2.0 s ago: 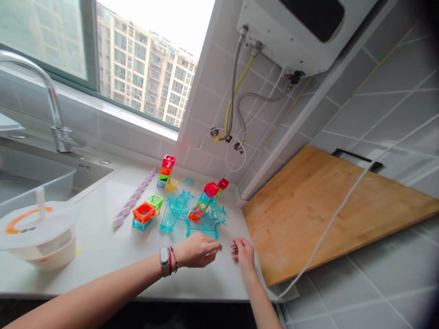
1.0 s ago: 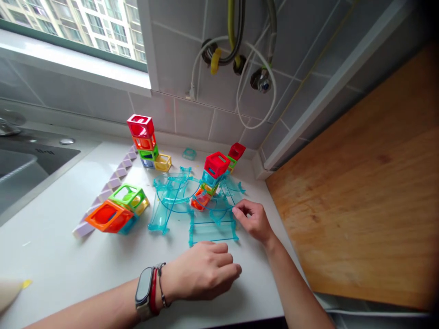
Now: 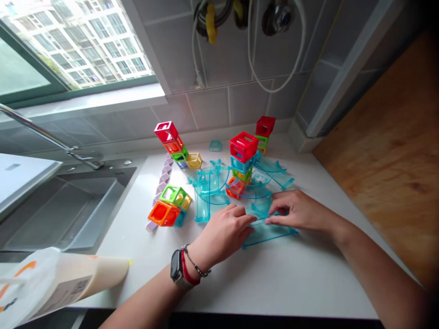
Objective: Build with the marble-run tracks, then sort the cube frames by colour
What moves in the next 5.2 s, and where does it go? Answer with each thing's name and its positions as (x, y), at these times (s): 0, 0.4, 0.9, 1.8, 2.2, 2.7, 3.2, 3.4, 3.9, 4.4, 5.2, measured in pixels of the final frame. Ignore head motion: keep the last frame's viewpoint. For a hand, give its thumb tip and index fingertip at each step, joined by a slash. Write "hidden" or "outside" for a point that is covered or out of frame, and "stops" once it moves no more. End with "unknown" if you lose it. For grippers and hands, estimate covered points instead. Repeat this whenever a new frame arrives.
straight translucent blue track pair: (266, 231) (265, 229) (270, 237) (273, 217) (263, 214) (263, 210) (262, 210) (259, 209) (262, 206) (264, 210) (270, 212)
left hand: (251, 229)/(256, 222) (252, 231)/(255, 223) (258, 235)/(261, 234) (258, 222)/(257, 217) (245, 199)/(260, 206) (257, 210)/(259, 204) (256, 209)/(257, 202) (253, 206)/(253, 195) (249, 200)/(250, 188) (258, 212)/(249, 192) (255, 227)/(252, 201)
right hand: (267, 221)/(273, 221) (259, 219)/(263, 218) (262, 208)/(272, 214) (284, 206)/(269, 195) (276, 207)/(277, 204) (278, 209)/(282, 206) (278, 211)/(283, 208) (276, 209)/(282, 206) (275, 208)/(281, 204) (271, 218)/(281, 211) (275, 243)/(273, 200)

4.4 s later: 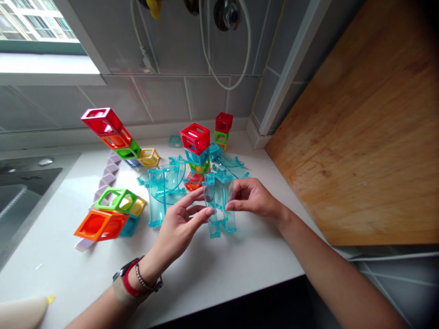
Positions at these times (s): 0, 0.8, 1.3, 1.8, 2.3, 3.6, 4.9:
straight translucent blue track pair: (219, 206) (223, 206) (222, 204) (222, 204) (221, 214) (231, 194) (267, 167)
left hand: (214, 208)/(208, 189) (211, 223)/(208, 198) (214, 220)/(208, 196) (213, 221)/(210, 196) (215, 218)/(212, 197) (225, 232)/(220, 202) (224, 238)/(229, 241)
right hand: (225, 212)/(236, 204) (228, 236)/(228, 194) (225, 230)/(230, 197) (228, 235)/(228, 199) (225, 223)/(233, 206) (241, 175)/(242, 190) (261, 150)/(269, 153)

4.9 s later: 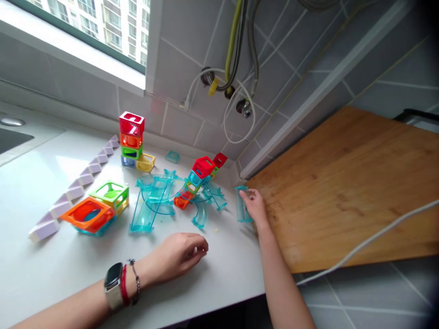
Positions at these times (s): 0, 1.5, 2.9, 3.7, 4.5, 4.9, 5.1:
curved translucent blue track half: (201, 214) (201, 214) (201, 214) (201, 214) (208, 232) (209, 229) (210, 227)
curved translucent blue track half: (150, 201) (150, 201) (150, 201) (150, 201) (150, 201) (157, 183) (155, 185)
left hand: (201, 254)/(204, 258) (201, 255)/(202, 260) (198, 239)/(200, 242) (193, 238)/(200, 228) (199, 233)/(203, 234) (172, 202)/(176, 188) (168, 200)/(171, 195)
right hand: (241, 190)/(245, 193) (247, 212)/(239, 199) (219, 203)/(220, 213) (216, 204)/(215, 212) (202, 221)/(201, 224) (204, 216)/(204, 220) (204, 216)/(205, 219)

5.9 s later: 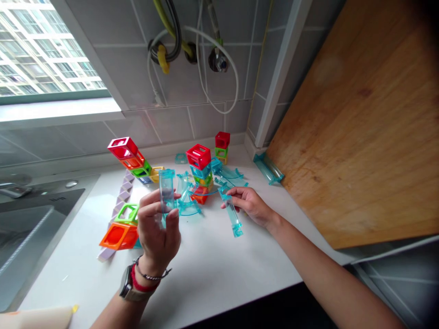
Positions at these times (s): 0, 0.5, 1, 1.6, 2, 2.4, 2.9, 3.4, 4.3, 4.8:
curved translucent blue track half: (232, 212) (232, 197) (229, 202) (221, 207) (229, 204) (224, 207) (223, 211) (224, 211) (227, 204) (227, 203)
curved translucent blue track half: (167, 195) (201, 207) (201, 204) (200, 207) (204, 207) (211, 210) (214, 212) (215, 213) (219, 205) (219, 203)
left hand: (175, 211)/(166, 210) (203, 210)/(197, 205) (202, 206)/(196, 202) (209, 212)/(199, 206) (213, 215)/(203, 208) (221, 224)/(210, 213) (223, 229)/(212, 215) (223, 230)/(212, 215) (225, 230)/(211, 204) (225, 230)/(213, 204)
right hand: (226, 198)/(227, 199) (241, 188)/(237, 188) (232, 200)/(232, 185) (225, 218)/(232, 212) (230, 205)/(232, 205) (225, 217)/(228, 211) (223, 217)/(225, 213) (225, 215)/(226, 212) (233, 204)/(233, 201) (231, 203)/(234, 202)

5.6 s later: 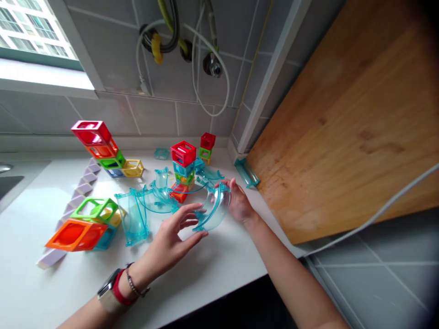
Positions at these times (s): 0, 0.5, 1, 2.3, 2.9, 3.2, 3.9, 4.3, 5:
curved translucent blue track half: (215, 207) (208, 219) (204, 225) (259, 209) (260, 203) (259, 202) (262, 202) stops
curved translucent blue track half: (209, 202) (207, 214) (204, 219) (258, 206) (259, 201) (259, 200) (260, 202) stops
curved translucent blue track half: hidden (203, 183) (203, 183) (203, 183) (203, 183) (203, 183) (203, 183) (203, 188) (194, 193)
left hand: (206, 232)/(204, 209) (198, 223)/(204, 210) (208, 242)/(211, 227) (214, 253)/(219, 247) (214, 253)/(219, 248) (214, 252)/(219, 247) (212, 246)/(216, 245) (208, 237)/(211, 239) (178, 207)/(181, 205)
right hand: (232, 179)/(219, 186) (213, 217)/(211, 208) (222, 238)/(219, 222) (258, 204)/(261, 201) (261, 198)/(259, 194) (261, 195)/(258, 192) (230, 195)/(231, 195) (202, 193)/(198, 187) (203, 195)/(203, 193)

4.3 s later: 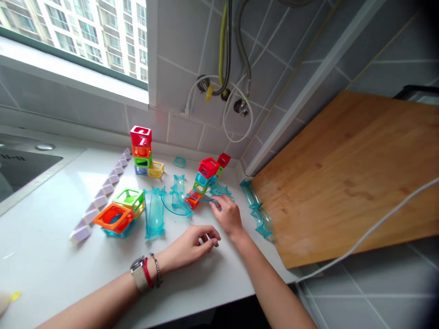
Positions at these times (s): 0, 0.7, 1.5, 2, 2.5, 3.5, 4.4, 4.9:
curved translucent blue track half: (215, 199) (207, 202) (213, 200) (218, 203) (227, 201) (220, 208) (213, 212) (222, 207)
curved translucent blue track half: (176, 207) (176, 207) (176, 207) (180, 202) (186, 197) (198, 205) (197, 215) (199, 214)
left hand: (219, 242)/(219, 246) (197, 210)/(199, 209) (197, 215)/(201, 200) (190, 203)/(189, 196) (185, 194)/(180, 196) (204, 213)/(200, 210) (209, 213)/(203, 212) (208, 212)/(203, 210)
right hand: (213, 203)/(210, 197) (215, 205)/(214, 203) (216, 206)/(215, 210) (226, 201)/(223, 205) (236, 198)/(233, 199) (227, 208)/(217, 200) (208, 218)/(209, 208) (215, 209)/(217, 211)

